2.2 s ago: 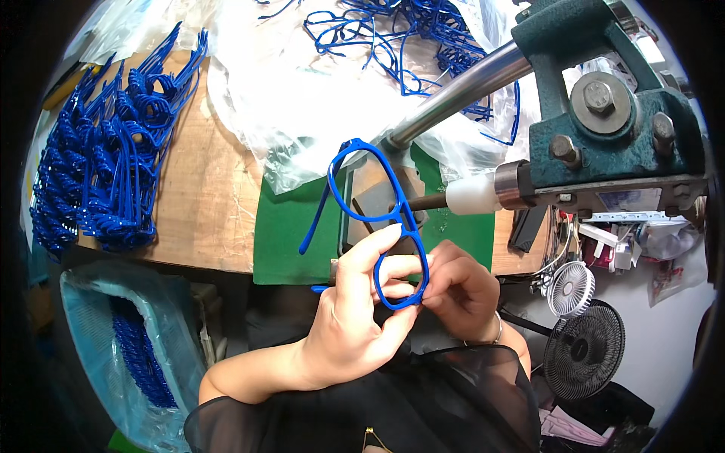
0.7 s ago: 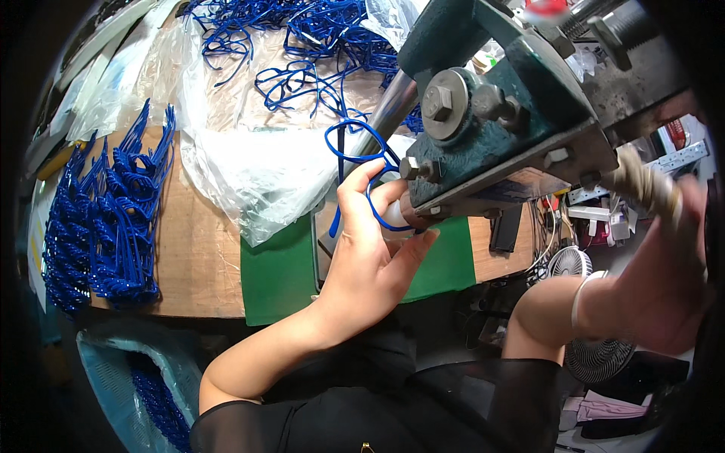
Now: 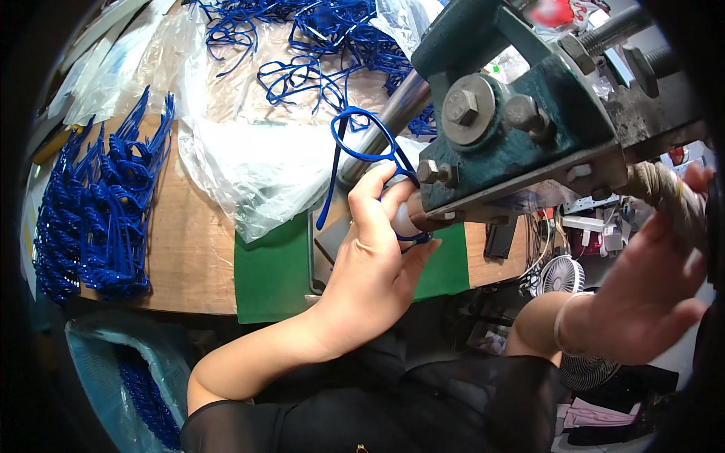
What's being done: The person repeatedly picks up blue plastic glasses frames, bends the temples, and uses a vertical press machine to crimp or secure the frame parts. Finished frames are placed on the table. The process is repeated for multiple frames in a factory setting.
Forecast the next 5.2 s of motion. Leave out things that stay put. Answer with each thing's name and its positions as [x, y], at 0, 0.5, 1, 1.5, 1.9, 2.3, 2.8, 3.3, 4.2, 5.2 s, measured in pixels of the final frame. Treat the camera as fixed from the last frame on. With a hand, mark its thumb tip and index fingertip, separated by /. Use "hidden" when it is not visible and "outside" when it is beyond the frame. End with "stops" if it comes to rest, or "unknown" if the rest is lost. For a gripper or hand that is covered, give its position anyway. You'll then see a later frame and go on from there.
blue plastic glasses frame: [397, 163] [329, 242] [312, 278] [295, 304] [297, 300] [309, 311] [332, 324] [340, 320] [341, 320] [335, 331]
left hand: [418, 241]/[392, 175] [348, 293]/[311, 239] [322, 312]/[303, 269] [302, 303]/[307, 267] [295, 294]/[298, 256] [313, 311]/[321, 277] [340, 332]/[344, 300] [340, 333]/[345, 306] [352, 331]/[351, 295] [353, 326]/[346, 282]

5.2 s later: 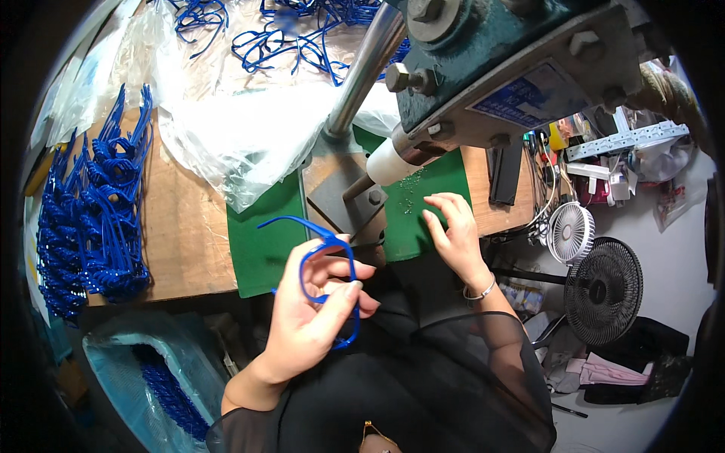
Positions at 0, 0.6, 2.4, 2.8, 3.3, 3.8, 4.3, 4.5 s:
blue plastic glasses frame: [336, 294] [343, 303] [373, 324] [372, 327] [372, 328] [359, 275] [378, 212] [378, 216]
cloth-wrapped press lever: [674, 100] [674, 100] [674, 100] [674, 100] [674, 100] [674, 100] [672, 122] [682, 146]
left hand: [354, 287]/[341, 239] [359, 295]/[346, 248] [378, 332]/[374, 285] [380, 339]/[378, 292] [378, 337]/[374, 289] [378, 264]/[367, 213] [417, 185]/[393, 154] [419, 189]/[384, 155]
right hand: [426, 215]/[429, 203] [415, 215]/[416, 214] [375, 289]/[376, 276] [378, 291]/[379, 279] [375, 290]/[376, 277] [401, 230]/[407, 218] [682, 212]/[676, 179] unknown

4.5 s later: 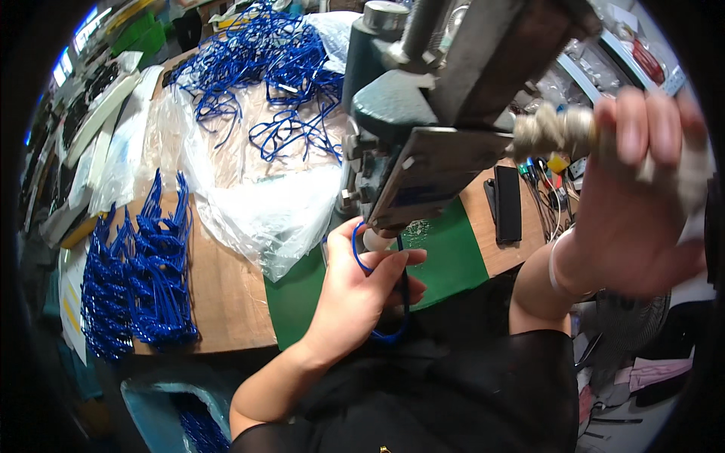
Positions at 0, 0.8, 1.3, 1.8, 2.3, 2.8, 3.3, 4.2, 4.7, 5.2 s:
blue plastic glasses frame: [383, 275] [347, 315] [336, 328] [301, 287] [231, 305] [241, 303] stops
blue plastic glasses frame: hidden hidden hidden hidden [289, 136] [293, 142] [284, 179] [272, 185] [256, 173] [234, 153]
blue plastic glasses frame: hidden hidden hidden hidden hidden hidden [301, 162] [278, 163] stops
left hand: [401, 252]/[377, 229] [363, 301]/[351, 261] [352, 328]/[350, 281] [326, 276]/[313, 277] [280, 268]/[263, 258] [290, 168]/[284, 166] [265, 184]/[280, 194] [257, 201]/[268, 203] [242, 190]/[256, 189] [249, 181]/[249, 175]
right hand: [676, 314]/[683, 220] [511, 257]/[513, 208] [424, 275]/[422, 265] stops

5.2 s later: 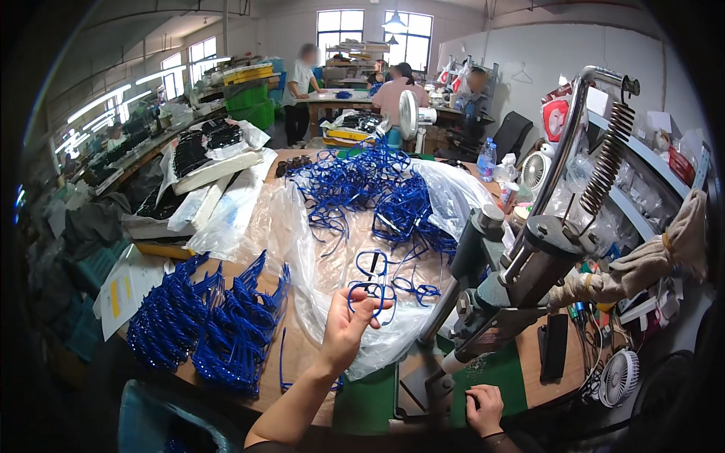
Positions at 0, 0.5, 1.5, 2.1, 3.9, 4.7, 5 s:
blue plastic glasses frame: [369, 281] [385, 328] [403, 370] [410, 371] [416, 384] [441, 331] [443, 327]
cloth-wrapped press lever: [637, 270] [637, 270] [637, 270] hidden hidden [613, 271] [586, 342]
left hand: [369, 301]/[365, 296] [387, 364]/[377, 349] [420, 423]/[388, 374] [429, 422]/[399, 372] [435, 435]/[414, 385] [469, 368]/[442, 331] [473, 363]/[451, 334]
right hand: [471, 397]/[470, 395] [471, 397]/[470, 393] [473, 396]/[475, 395] [470, 393]/[473, 391] [434, 429]/[439, 422] [672, 310]/[656, 273] [618, 451]/[622, 412]

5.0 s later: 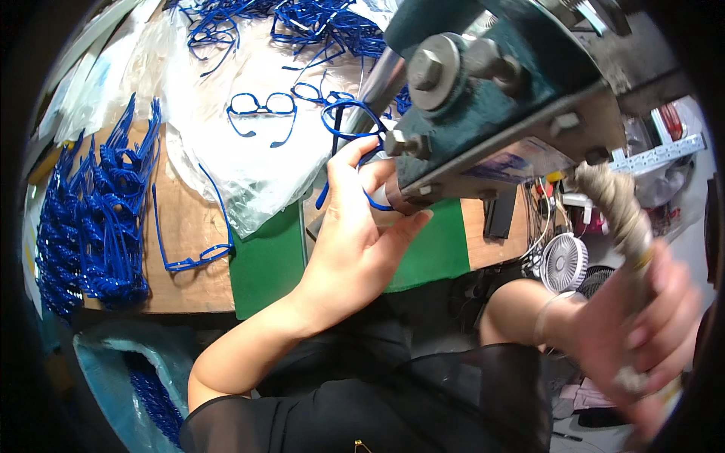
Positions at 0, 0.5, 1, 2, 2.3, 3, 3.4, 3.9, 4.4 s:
blue plastic glasses frame: [374, 144] [385, 148] [287, 225] [355, 322] [363, 321] [363, 334] [365, 344] [358, 349] [337, 315]
cloth-wrapped press lever: [634, 249] [675, 152] stops
left hand: [424, 216]/[386, 161] [410, 226]/[373, 156] [348, 319]/[273, 222] [372, 318]/[368, 272] [373, 325]/[376, 285] [373, 343]/[371, 300] [378, 345]/[382, 305] [368, 352]/[372, 311] [347, 306]/[348, 275]
right hand: [629, 441]/[646, 384] [626, 267]/[649, 199] [406, 259]/[405, 239] [399, 250]/[406, 246] [405, 263]/[410, 261] [371, 303]/[377, 291] [375, 301]/[379, 292] [369, 308]/[356, 283] [352, 280]/[321, 252]

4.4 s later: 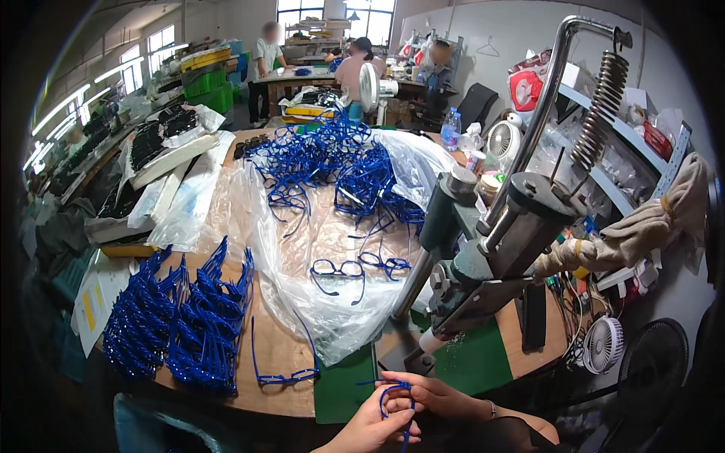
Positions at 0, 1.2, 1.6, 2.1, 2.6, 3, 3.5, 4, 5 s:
blue plastic glasses frame: [398, 417] [422, 365] [430, 371] [406, 381] [373, 390] [295, 369] stops
blue plastic glasses frame: [338, 268] [338, 268] [338, 268] [338, 268] [338, 268] [338, 268] [329, 268] [340, 292] [384, 355]
cloth-wrapped press lever: [634, 236] [614, 229] [595, 315] [609, 238] [596, 234] [596, 234] [596, 234] [596, 234] hidden
left hand: [405, 405]/[406, 388] [437, 351]/[426, 329] [447, 353]/[422, 332] [420, 374]/[411, 346] [386, 396]/[380, 369] [318, 371]/[314, 353] [356, 264]/[344, 251] [312, 306]/[326, 302] [418, 402]/[380, 353]
right hand: [409, 389]/[386, 374] [666, 244]/[647, 209] [605, 420]/[616, 365] [599, 317]/[620, 234] [452, 372]/[451, 364] [451, 373]/[450, 369] [445, 373]/[445, 369] [445, 380]/[444, 369] [444, 376]/[449, 375]

